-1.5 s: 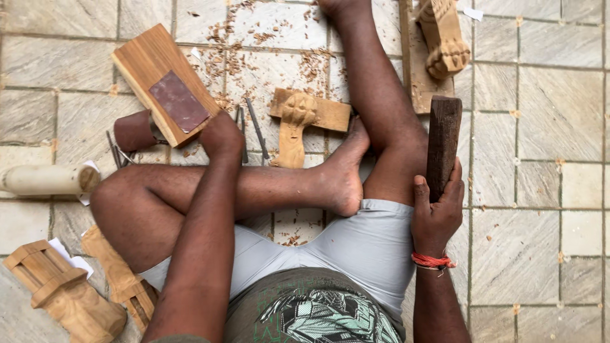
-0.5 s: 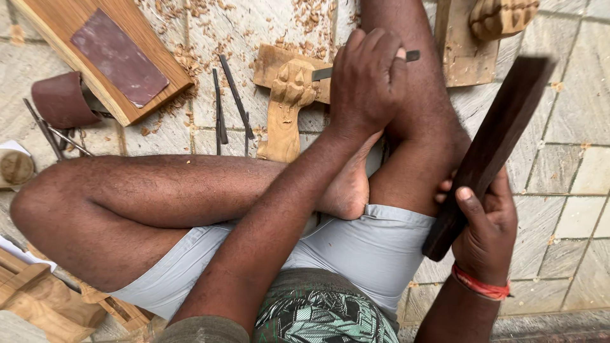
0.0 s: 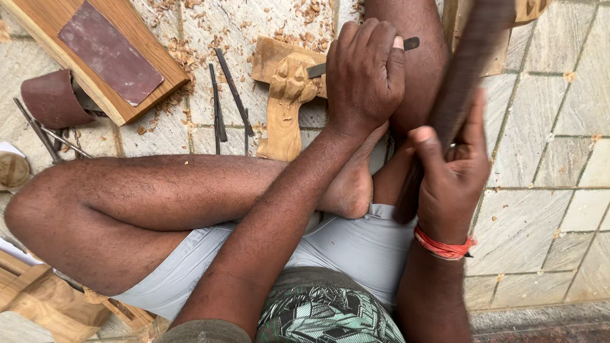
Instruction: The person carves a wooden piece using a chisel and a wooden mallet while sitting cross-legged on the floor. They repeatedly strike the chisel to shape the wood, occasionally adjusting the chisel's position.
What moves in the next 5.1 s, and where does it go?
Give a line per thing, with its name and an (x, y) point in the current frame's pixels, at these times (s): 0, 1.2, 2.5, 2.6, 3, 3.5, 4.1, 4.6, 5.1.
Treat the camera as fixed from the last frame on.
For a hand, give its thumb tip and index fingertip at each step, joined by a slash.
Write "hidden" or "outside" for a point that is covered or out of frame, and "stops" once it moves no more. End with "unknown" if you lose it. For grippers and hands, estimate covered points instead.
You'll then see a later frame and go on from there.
dark wooden mallet stick: (456, 100) (431, 98) (456, 101) (458, 100) (449, 96) (425, 86) (430, 96) (456, 109) (418, 104)
flat steel chisel: (363, 57) (357, 48) (357, 52) (358, 50) (352, 38) (346, 38) (351, 54) (354, 69) (350, 62)
left hand: (396, 42)/(391, 34) (391, 29)/(385, 27) (393, 33)/(387, 34) (393, 32)/(386, 36) (379, 14)/(371, 2) (376, 13)/(363, 1) (383, 33)/(377, 34) (389, 60)/(381, 62) (384, 44)/(377, 54)
right hand: (415, 128)/(472, 85) (412, 134)/(459, 85) (423, 139)/(472, 93) (426, 137)/(479, 95) (417, 125)/(470, 82) (402, 116)/(450, 61) (395, 131)/(449, 75) (426, 146)/(475, 106) (398, 144)/(444, 100)

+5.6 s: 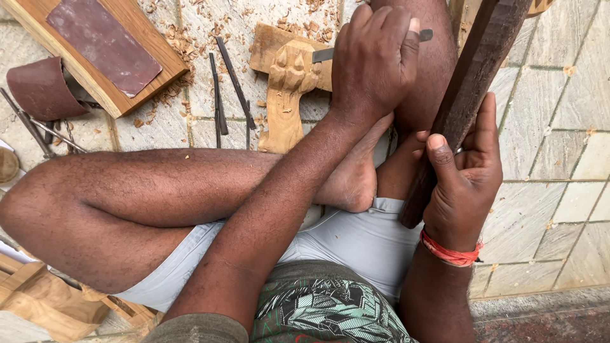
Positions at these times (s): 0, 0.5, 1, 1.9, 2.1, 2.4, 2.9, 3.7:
dark wooden mallet stick: (467, 100) (470, 98) (474, 98) (456, 90) (479, 90) (472, 89) (449, 92) (493, 128)
flat steel chisel: (372, 46) (376, 43) (374, 41) (367, 37) (364, 29) (361, 27) (361, 37) (202, 60)
left hand: (417, 27)/(405, 39) (417, 21)/(404, 33) (417, 17)/(410, 4) (411, 11)/(401, 7) outside/(399, 6) (406, 2)/(400, 6) (406, 12)/(400, 3) (217, 48)/(209, 40)
right hand: (433, 138)/(485, 95) (425, 131)/(479, 90) (436, 127)/(507, 88) (429, 123)/(485, 76) (438, 115)/(497, 74) (443, 120)/(499, 71) (421, 135)/(473, 83) (473, 148)/(504, 113)

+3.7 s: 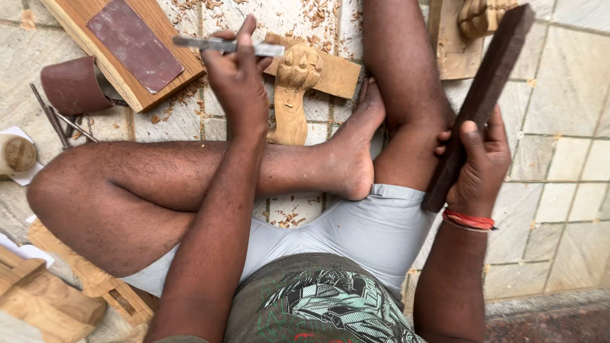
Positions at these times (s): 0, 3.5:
flat steel chisel: (229, 47) (262, 37)
left hand: (244, 36)/(235, 30) (271, 32)/(265, 31)

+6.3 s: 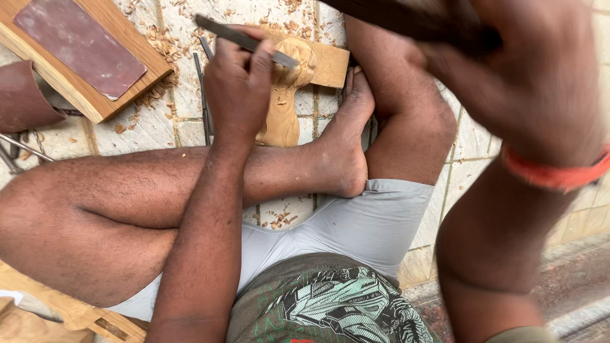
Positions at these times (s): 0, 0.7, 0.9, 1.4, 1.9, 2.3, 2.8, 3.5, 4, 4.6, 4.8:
dark wooden mallet stick: hidden (478, 129) (485, 143) (471, 147) (469, 135) (474, 136) (475, 136) (435, 43) (403, 23) (387, 29) (380, 28)
flat steel chisel: (246, 41) (235, 89) (199, 85) (245, 53) (232, 37) (231, 9) (279, 11) (285, 22) (288, 20) (286, 19) (283, 19)
left hand: (264, 41)/(261, 38) (258, 97)/(251, 88) (208, 117)/(199, 101) (263, 64)/(257, 53) (251, 40)/(240, 33) (255, 27)/outside (278, 15)/outside (286, 21)/(290, 16) (288, 27)/(290, 18) (280, 29)/(282, 25) (283, 35)/(280, 26)

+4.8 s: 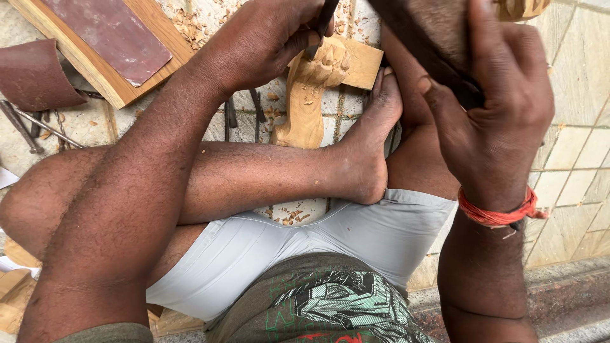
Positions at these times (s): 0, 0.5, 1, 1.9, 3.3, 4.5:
dark wooden mallet stick: (431, 40) (472, 68) (475, 63) (493, 105) (465, 83) (458, 89)
flat steel chisel: (324, 19) (302, 17) (314, 17) (306, 9) (357, 26) (365, 41)
left hand: (322, 35)/(321, 27) (308, 26)/(303, 16) (318, 31)/(311, 12) (311, 12)/outside (355, 33)/(356, 27) (339, 39)/(338, 42)
right hand: (435, 95)/(483, 24) (439, 123)/(507, 67) (446, 101)/(507, 41) (475, 154)/(511, 108) (434, 116)/(489, 60) (430, 140)/(482, 91)

